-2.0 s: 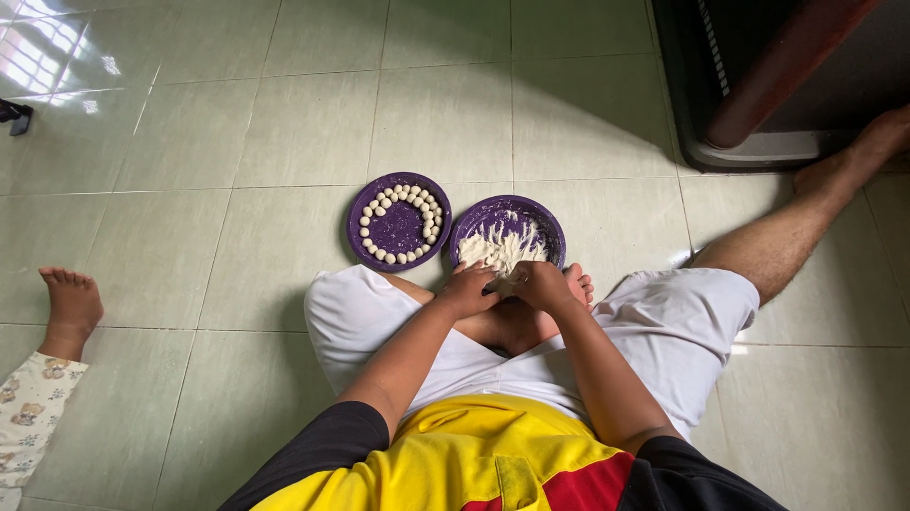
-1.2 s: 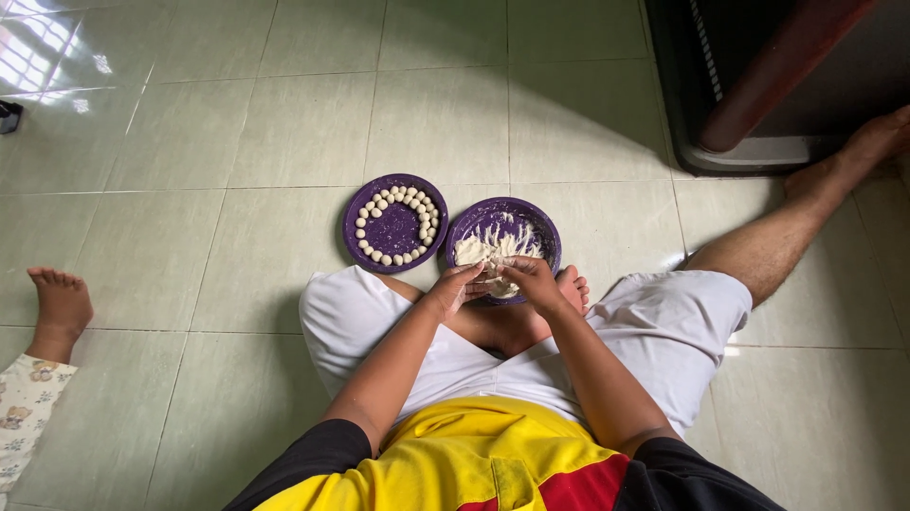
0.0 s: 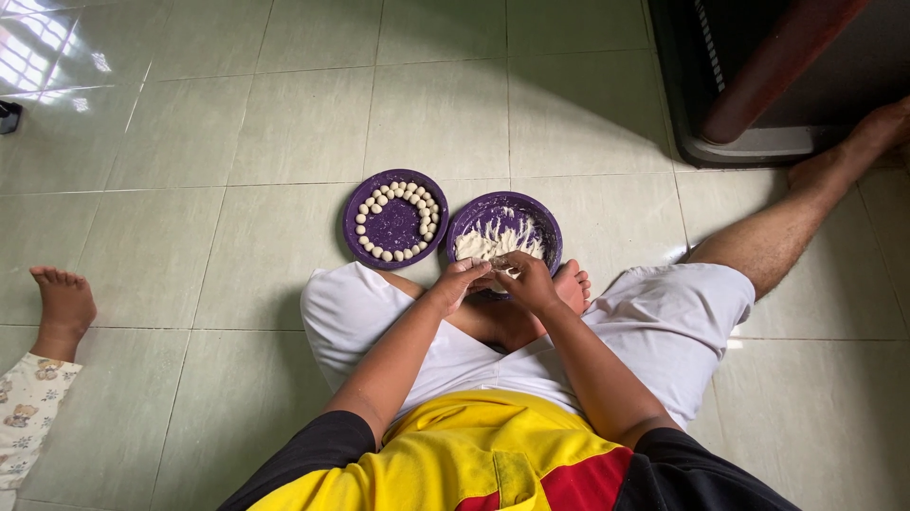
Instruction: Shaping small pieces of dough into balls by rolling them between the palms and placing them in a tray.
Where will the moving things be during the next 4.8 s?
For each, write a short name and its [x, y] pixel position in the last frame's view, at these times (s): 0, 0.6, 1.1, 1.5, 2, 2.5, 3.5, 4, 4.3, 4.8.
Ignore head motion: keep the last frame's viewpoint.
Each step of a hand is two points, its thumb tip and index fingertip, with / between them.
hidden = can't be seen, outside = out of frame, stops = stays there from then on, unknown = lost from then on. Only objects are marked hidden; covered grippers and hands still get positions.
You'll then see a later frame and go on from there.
right hand: [496, 274]/[501, 266] [501, 268]/[498, 248] [497, 268]/[500, 244] [496, 269]/[502, 266] [493, 275]/[500, 262] [492, 270]/[499, 261] [494, 271]/[507, 269] stops

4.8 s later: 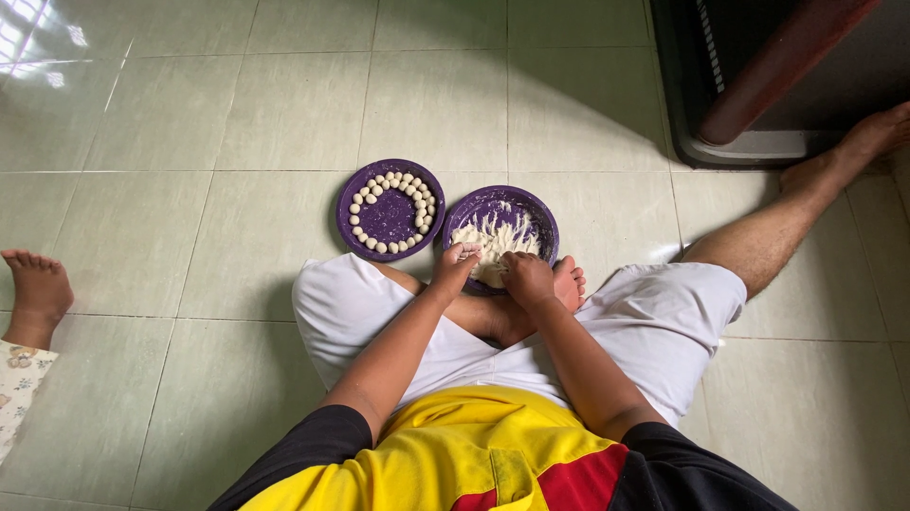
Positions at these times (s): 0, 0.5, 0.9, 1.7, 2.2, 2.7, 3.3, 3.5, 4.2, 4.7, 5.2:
purple tray of dough balls: [391, 210] [391, 210] [384, 190] [367, 147] [354, 159] stops
purple tray of loose dough: [500, 237] [500, 233] [501, 195] [500, 148] [479, 158] stops
left hand: [481, 253]/[478, 245] [452, 236]/[440, 226] [448, 223]/[430, 221] [454, 184]/[436, 173] [446, 217]/[435, 196] [467, 212]/[454, 188] [449, 219]/[440, 185] [452, 215]/[442, 193] [465, 196]/[453, 176] [428, 197]/[417, 182] [393, 196]/[385, 184]
right hand: [503, 275]/[505, 262] [504, 267]/[509, 255] [510, 235]/[517, 219] [514, 183]/[521, 173] [505, 201]/[509, 186] [496, 201]/[498, 180] [498, 153]/[503, 126] [485, 155]/[494, 131] [483, 177]/[484, 158] [474, 193]/[479, 179] [477, 189]/[486, 170]

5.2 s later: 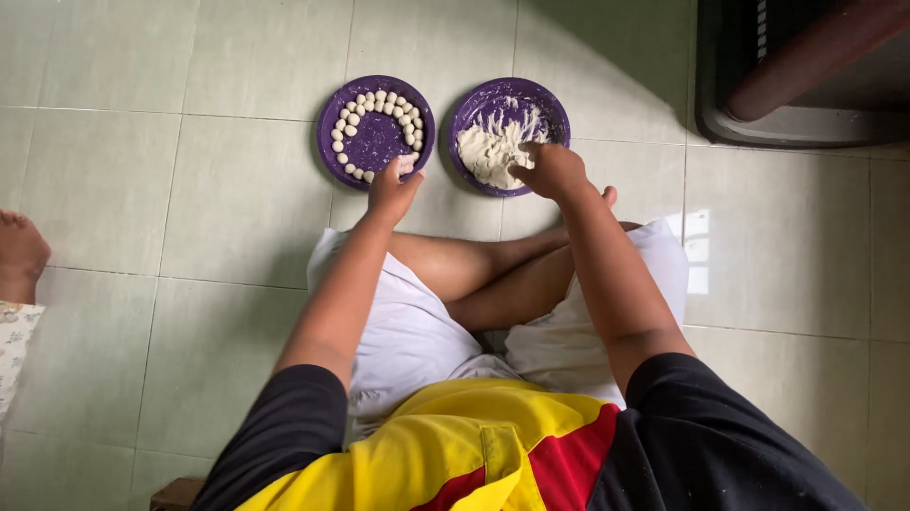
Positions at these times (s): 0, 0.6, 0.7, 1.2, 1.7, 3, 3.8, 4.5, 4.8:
purple tray of dough balls: [375, 132] [373, 115] [375, 115] [390, 123] [385, 142] stops
left hand: [426, 170]/[416, 155] [443, 173]/[418, 156] [442, 175]/[419, 157] [447, 187]/[432, 163] [441, 182]/[435, 179] [435, 181]/[427, 185] [431, 186]/[423, 188] [442, 190]/[436, 186] [442, 187]/[436, 184]
right hand: [517, 170]/[526, 148] [509, 181]/[516, 151] [508, 184]/[516, 153] [501, 191]/[504, 162] [497, 200]/[517, 176] [518, 197]/[501, 175] [509, 200]/[505, 194] [507, 200]/[509, 181] [509, 197]/[506, 179]

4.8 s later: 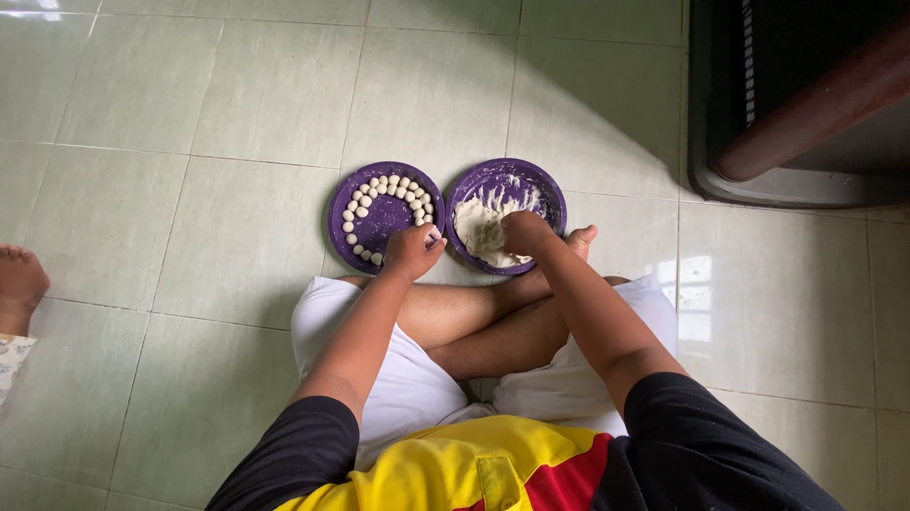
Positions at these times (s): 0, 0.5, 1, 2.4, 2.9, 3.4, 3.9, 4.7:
small piece of dough: hidden [481, 217] [472, 221] [486, 174] [493, 166] [508, 157] [500, 148] [485, 169]
left hand: [441, 243]/[434, 240] [450, 235]/[453, 218] [467, 241]/[464, 217] [489, 189]/[473, 173] [495, 191]/[478, 187] [477, 203]/[475, 202] [480, 248]/[467, 228] [482, 172]/[470, 163]
right hand: [506, 251]/[504, 233] [475, 226]/[477, 220] [474, 238]/[476, 225] [482, 186]/[488, 171] [486, 182]/[491, 172] [505, 161]/[505, 150] [514, 165]/[512, 124] [485, 180]/[485, 171]

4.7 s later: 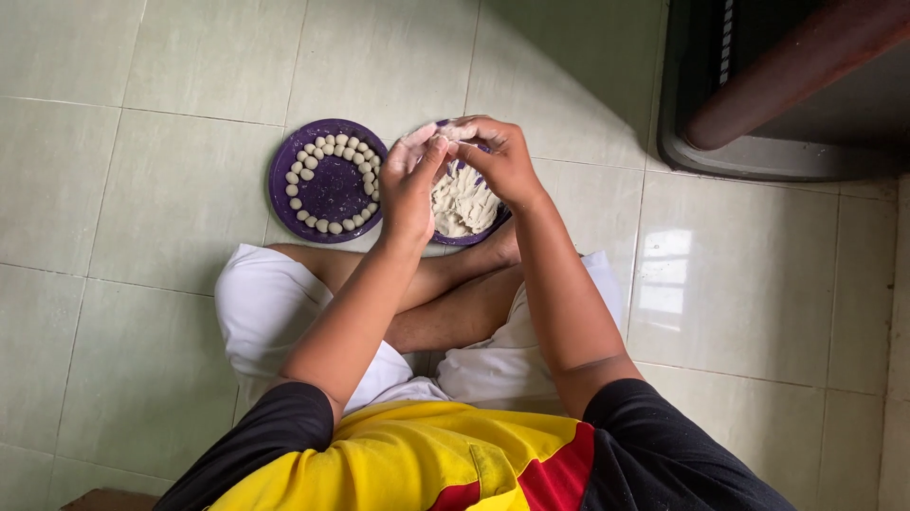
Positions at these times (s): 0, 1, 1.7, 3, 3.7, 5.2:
small piece of dough: [446, 136] [413, 148] [418, 151] [406, 149] [397, 159] [396, 190]
left hand: [441, 140]/[430, 128] [417, 155]/[405, 133] [413, 154]/[411, 139] [405, 145]/[392, 125] [397, 160]/[390, 136] [354, 154]/[398, 159]
right hand: [446, 148]/[447, 138] [583, 99]/[491, 57] [543, 100]/[484, 65] [405, 165]/[413, 138] [384, 181]/[408, 157] [398, 197]/[410, 185]

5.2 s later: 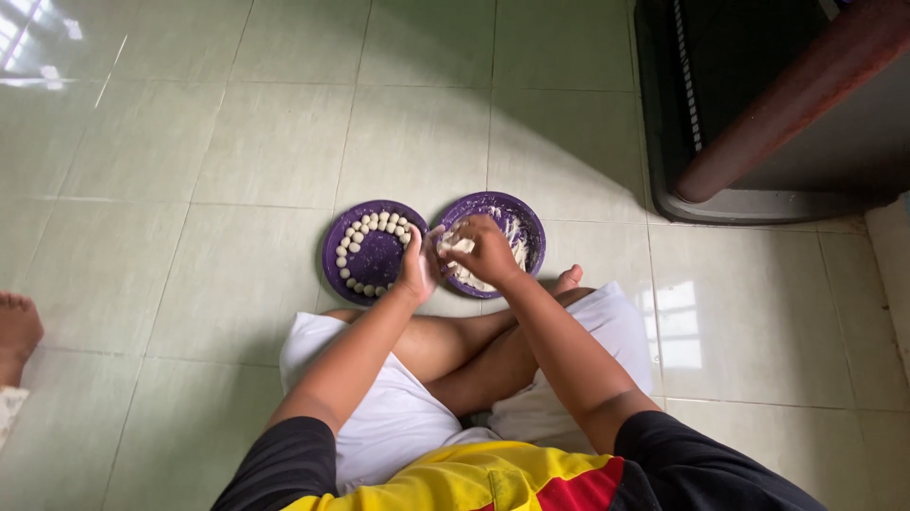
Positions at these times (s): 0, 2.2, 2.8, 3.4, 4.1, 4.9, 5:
left hand: [406, 223]/[439, 226] [431, 212]/[437, 204] [449, 222]/[472, 216] [414, 210]/[445, 198] [435, 217]/[467, 208] [421, 215]/[453, 202] [421, 214]/[451, 201]
right hand: [444, 252]/[454, 243] [487, 215]/[481, 192] [470, 199]/[487, 173] [456, 204]/[468, 192] [460, 217]/[474, 182] [460, 202]/[473, 183] [458, 204]/[470, 186]

